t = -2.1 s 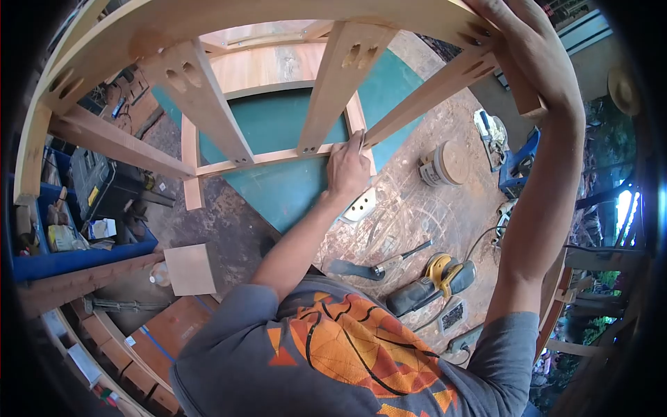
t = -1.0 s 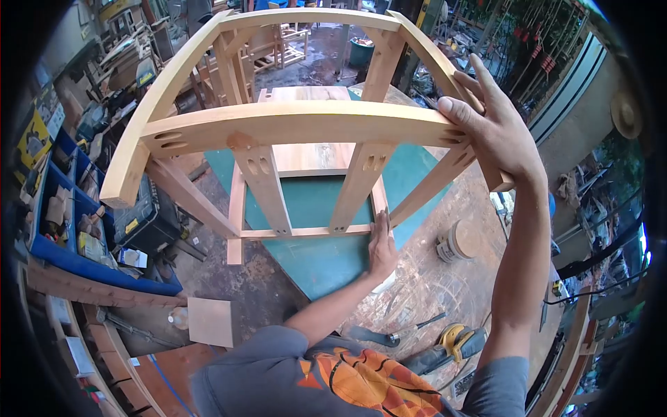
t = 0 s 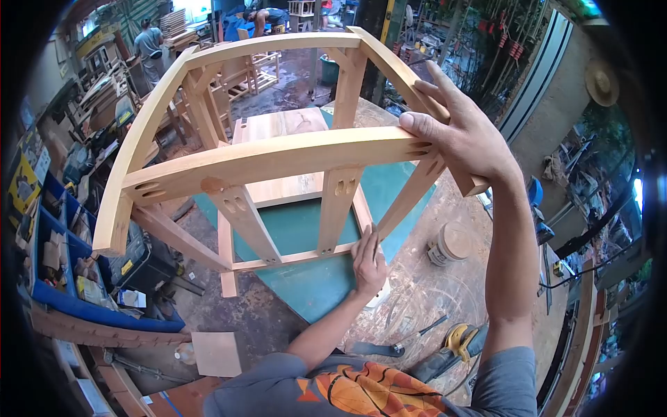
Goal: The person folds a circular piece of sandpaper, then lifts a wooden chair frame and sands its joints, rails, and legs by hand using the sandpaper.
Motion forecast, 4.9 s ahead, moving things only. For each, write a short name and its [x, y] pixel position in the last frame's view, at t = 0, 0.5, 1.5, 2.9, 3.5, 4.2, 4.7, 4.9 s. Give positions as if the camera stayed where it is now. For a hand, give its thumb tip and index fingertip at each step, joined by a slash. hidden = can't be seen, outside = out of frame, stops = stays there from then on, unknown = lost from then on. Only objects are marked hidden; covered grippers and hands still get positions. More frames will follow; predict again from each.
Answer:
folded yellow sandpaper disc: [375, 240] [372, 253] hidden hidden hidden [371, 249] hidden hidden
left hand: [379, 255]/[375, 232] [374, 260]/[368, 239] [377, 265]/[366, 243] [371, 258]/[364, 236] stops

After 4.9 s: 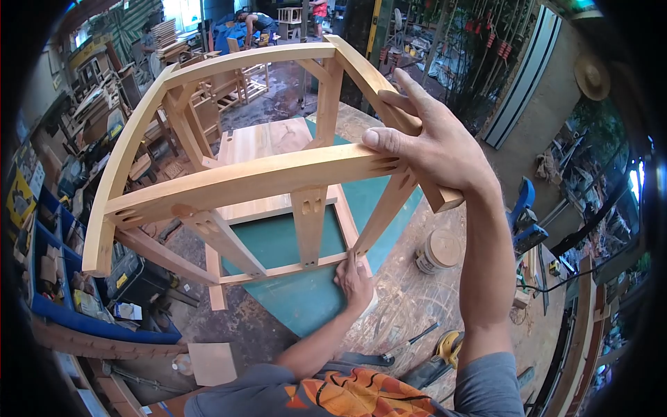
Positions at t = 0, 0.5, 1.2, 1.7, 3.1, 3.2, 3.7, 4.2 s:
left hand: [362, 263]/[350, 248] [360, 263]/[350, 249] [362, 261]/[350, 245] [379, 251]/[365, 226] [389, 220]/[381, 187] [374, 245]/[363, 218] [372, 250]/[365, 226] [367, 254]/[357, 229]

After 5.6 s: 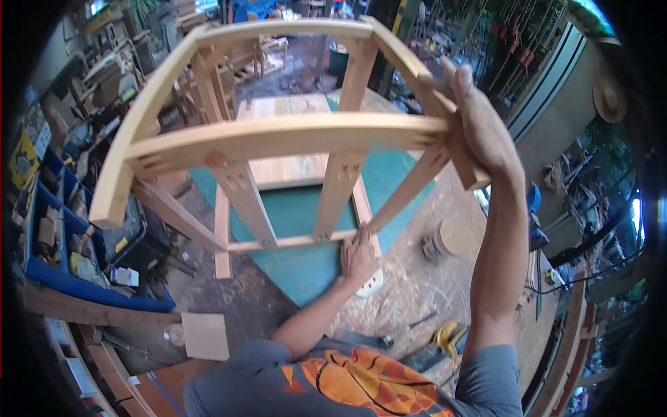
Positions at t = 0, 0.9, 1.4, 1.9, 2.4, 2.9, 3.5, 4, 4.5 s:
folded yellow sandpaper disc: hidden hidden [375, 225] [302, 303] [199, 324] [141, 309] [168, 287] [230, 253] [219, 238]
left hand: [370, 246]/[362, 223] [368, 241]/[365, 224] [418, 206]/[415, 172] [301, 303]/[298, 292] [200, 325]/[203, 322] [143, 315]/[144, 313] [167, 297]/[169, 290] [64, 206]/[78, 152] [79, 207]/[97, 178]
right hand: [461, 69]/[437, 77] [449, 73]/[445, 72] [453, 70]/[435, 78] [530, 168]/[540, 113] [214, 333]/[204, 291] [150, 320]/[149, 288] [174, 297]/[168, 280] [231, 265]/[234, 245] [218, 260]/[227, 236]

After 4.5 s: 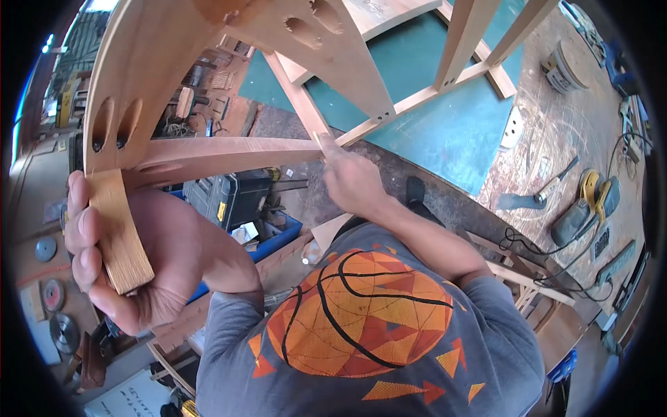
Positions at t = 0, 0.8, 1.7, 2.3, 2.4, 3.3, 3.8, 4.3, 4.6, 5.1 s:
folded yellow sandpaper disc: [319, 143] [323, 142] [301, 142] [305, 144] [274, 147] [288, 143] [330, 165] [331, 133] [324, 145] [301, 149]
left hand: [101, 293]/[77, 246] [97, 293]/[73, 251] [100, 293]/[79, 256] [99, 288]/[78, 257] [102, 289]/[79, 260] [101, 286]/[80, 257] [109, 287]/[86, 252] [111, 291]/[99, 259] stops
right hand: [331, 170]/[328, 134] [336, 172]/[329, 141] [313, 163]/[302, 132] [321, 161]/[312, 134] [303, 170]/[289, 140] [307, 168]/[294, 140] [323, 177]/[320, 147] [321, 144]/[333, 111] [315, 157]/[313, 132] [312, 163]/[299, 138]

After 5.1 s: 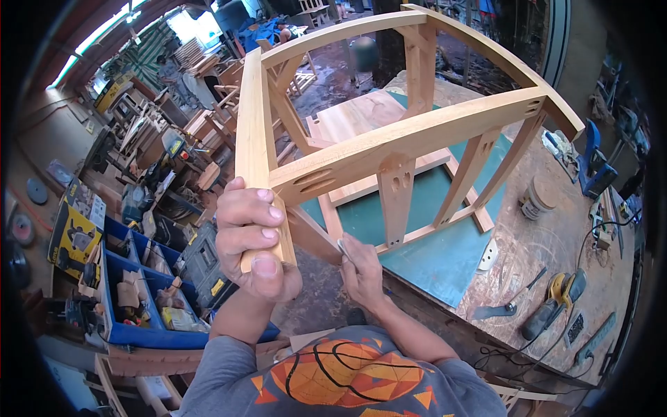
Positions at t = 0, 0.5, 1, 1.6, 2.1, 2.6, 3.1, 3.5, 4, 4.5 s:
folded yellow sandpaper disc: [343, 249] [331, 235] hidden hidden hidden hidden [333, 235] [320, 229] [297, 217] [321, 237]
left hand: [270, 258]/[271, 237] [263, 258]/[268, 235] [254, 264]/[269, 236] [255, 263]/[271, 235] [262, 263]/[260, 233] [250, 267]/[266, 234] [252, 266]/[269, 237] [256, 262]/[260, 234] [258, 264]/[264, 239] [269, 262]/[259, 238]
right hand: [346, 261]/[344, 241] [330, 253]/[333, 226] [302, 236]/[304, 203] [310, 238]/[310, 206] [320, 246]/[318, 224] [303, 237]/[299, 203] [329, 253]/[326, 224] [328, 251]/[326, 228] [303, 237]/[293, 205] [325, 252]/[318, 227]

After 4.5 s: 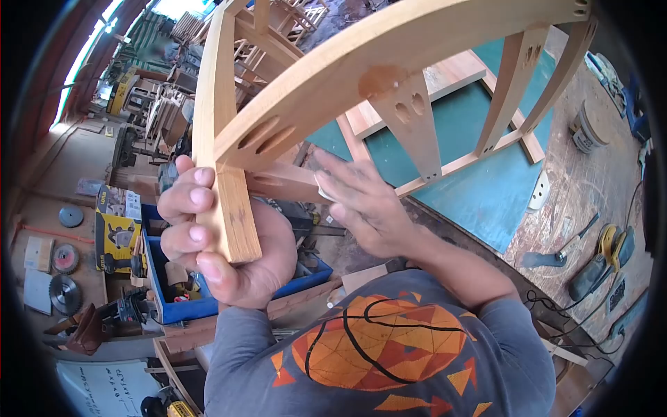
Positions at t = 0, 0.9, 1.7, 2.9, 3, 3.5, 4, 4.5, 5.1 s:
left hand: [212, 268]/[202, 236] [193, 266]/[202, 238] [196, 273]/[200, 240] [233, 281]/[185, 222] [240, 278]/[187, 224] [259, 280]/[202, 231] [244, 298]/[205, 235] [226, 294]/[192, 239] [259, 248]/[216, 181]
right hand: [333, 209]/[318, 180] [328, 202]/[318, 170] [314, 206]/[305, 181] [308, 194]/[303, 153] [307, 198]/[300, 156] [306, 199]/[286, 160] [288, 210]/[273, 179] [348, 211]/[347, 186] [418, 248]/[420, 230]

